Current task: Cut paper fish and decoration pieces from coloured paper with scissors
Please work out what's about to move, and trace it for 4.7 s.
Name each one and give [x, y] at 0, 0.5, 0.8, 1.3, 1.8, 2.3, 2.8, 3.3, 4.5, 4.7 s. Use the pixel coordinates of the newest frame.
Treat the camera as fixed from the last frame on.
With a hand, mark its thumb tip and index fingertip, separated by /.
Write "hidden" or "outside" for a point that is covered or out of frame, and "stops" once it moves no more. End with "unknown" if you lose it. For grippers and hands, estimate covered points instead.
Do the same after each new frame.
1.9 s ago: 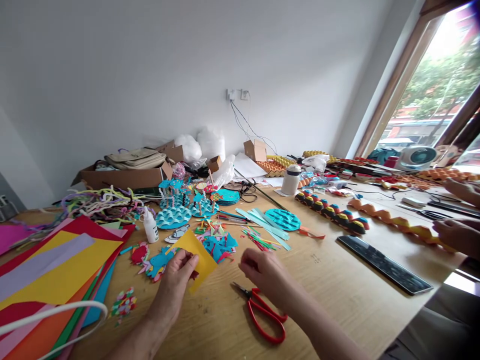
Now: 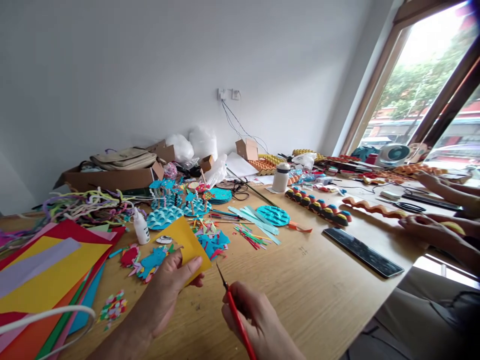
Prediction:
small yellow paper sheet: [185, 248] [185, 249] [184, 251] [187, 251] [187, 253] [191, 258] [193, 260] [194, 264] [189, 267] [184, 263]
red-handled scissors: [234, 312] [227, 316] [225, 311] [224, 312] [225, 312] [225, 312] [226, 309] [225, 308] [223, 307] [235, 310]
left hand: [203, 258]/[203, 259] [204, 259]/[207, 259] [205, 260]/[207, 261] [205, 260]/[208, 262] [206, 262]/[208, 265] [206, 263]/[210, 268] [208, 263]/[211, 270] [210, 268]/[216, 272] [200, 258]/[197, 263] [199, 253]/[196, 253]
right hand: [223, 301]/[232, 315] [218, 297]/[224, 318] [216, 296]/[223, 316] [214, 295]/[222, 319] [214, 295]/[223, 319] [214, 296]/[224, 320] [212, 293]/[222, 317] [211, 290]/[212, 312] [210, 299]/[215, 319] [218, 299]/[222, 320]

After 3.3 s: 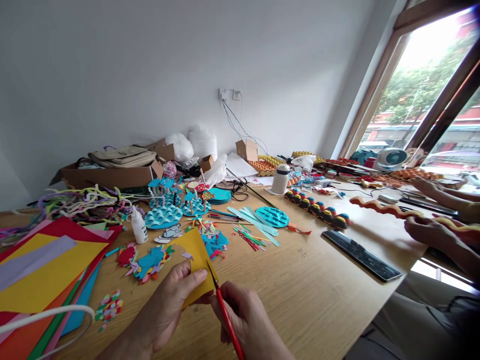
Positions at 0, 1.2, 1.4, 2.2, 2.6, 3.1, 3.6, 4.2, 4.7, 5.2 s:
small yellow paper sheet: [193, 265] [188, 267] [183, 264] [188, 266] [187, 265] [186, 267] [189, 270] stops
red-handled scissors: [224, 310] [222, 309] [234, 313] [225, 303] [225, 312] [228, 307] [223, 301] [219, 299] stops
left hand: [210, 270]/[216, 273] [200, 258]/[196, 264] [198, 254]/[195, 254] [201, 257]/[197, 260] [199, 258]/[194, 259] [200, 261]/[195, 259] [205, 262]/[199, 265] [200, 259]/[191, 266] stops
right hand: [211, 292]/[211, 315] [210, 301]/[214, 322] [217, 301]/[222, 323] [207, 293]/[210, 318] [212, 300]/[212, 321] [212, 298]/[211, 320] [205, 287]/[208, 313] [203, 287]/[204, 310] [205, 291]/[204, 311] [204, 289]/[208, 311]

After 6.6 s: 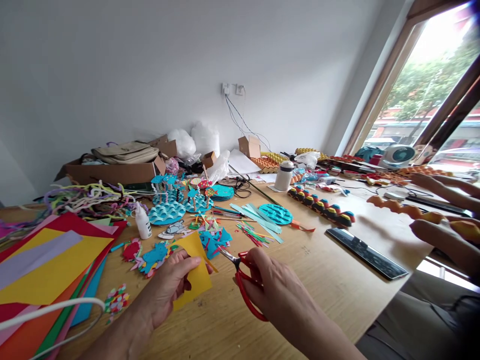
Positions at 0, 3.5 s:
red-handled scissors: [245, 277] [217, 244]
right hand: [244, 278]/[245, 271] [209, 236]/[212, 248]

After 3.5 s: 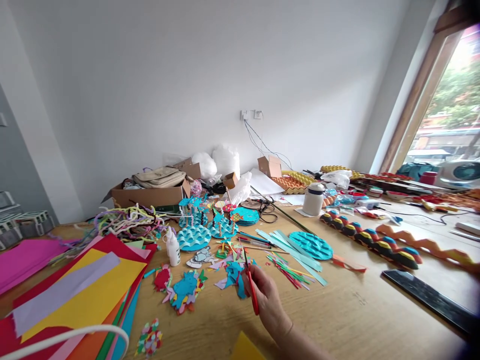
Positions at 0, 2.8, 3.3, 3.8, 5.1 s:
small yellow paper sheet: hidden hidden [279, 307] [247, 278] [232, 279]
red-handled scissors: [251, 283] [247, 285] [276, 254] [279, 266] [271, 310]
right hand: [243, 273]/[246, 287] [239, 275]/[243, 288] [267, 246]/[265, 256] [262, 273]/[266, 262] [255, 295]/[258, 321]

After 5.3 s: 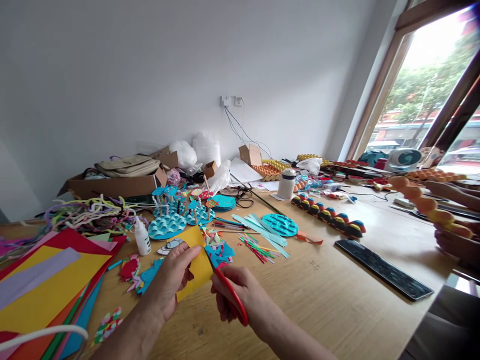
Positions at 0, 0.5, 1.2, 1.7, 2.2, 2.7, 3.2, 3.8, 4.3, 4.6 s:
small yellow paper sheet: [193, 261] [196, 265] [196, 267] [196, 267] [198, 272] [199, 274] [200, 275] [202, 284] [211, 316] [209, 310]
red-handled scissors: [227, 287] [226, 287] [224, 285] [224, 286] [225, 285] [224, 286] [223, 288] [225, 290] [236, 312] [247, 309]
left hand: [202, 246]/[192, 257] [204, 251]/[196, 254] [206, 253]/[196, 261] [207, 254]/[195, 260] [214, 258]/[199, 268] [213, 259]/[205, 268] [208, 255]/[197, 265] [212, 261]/[203, 272] [224, 283]/[219, 298] [219, 280]/[215, 293]
right hand: [210, 276]/[213, 295] [209, 274]/[214, 294] [209, 272]/[215, 294] [209, 273]/[213, 295] [211, 269]/[214, 292] [211, 270]/[214, 295] [210, 272]/[213, 295] [211, 273]/[209, 296] [224, 292]/[220, 320] [233, 288]/[234, 309]

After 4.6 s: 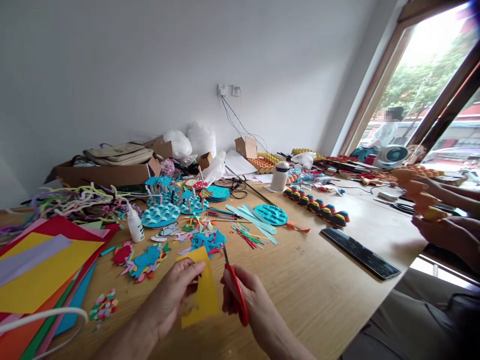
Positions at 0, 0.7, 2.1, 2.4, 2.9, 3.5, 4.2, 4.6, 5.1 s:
small yellow paper sheet: [199, 287] [194, 259] [178, 233] [182, 234] [183, 235] [184, 237] [187, 245] [189, 249] [190, 251]
red-handled scissors: [235, 286] [218, 258] [216, 293] [215, 290] stops
left hand: [210, 261]/[205, 273] [202, 244]/[199, 254] [197, 243]/[197, 244] [198, 245]/[199, 244] [201, 247]/[203, 243] [201, 247]/[201, 246] [203, 252]/[201, 255] [204, 257]/[204, 261] [204, 260]/[203, 265]
right hand: [222, 268]/[222, 287] [205, 267]/[212, 259] [204, 283]/[209, 298] [204, 278]/[209, 294] [205, 277]/[209, 293] [201, 275]/[212, 297] stops

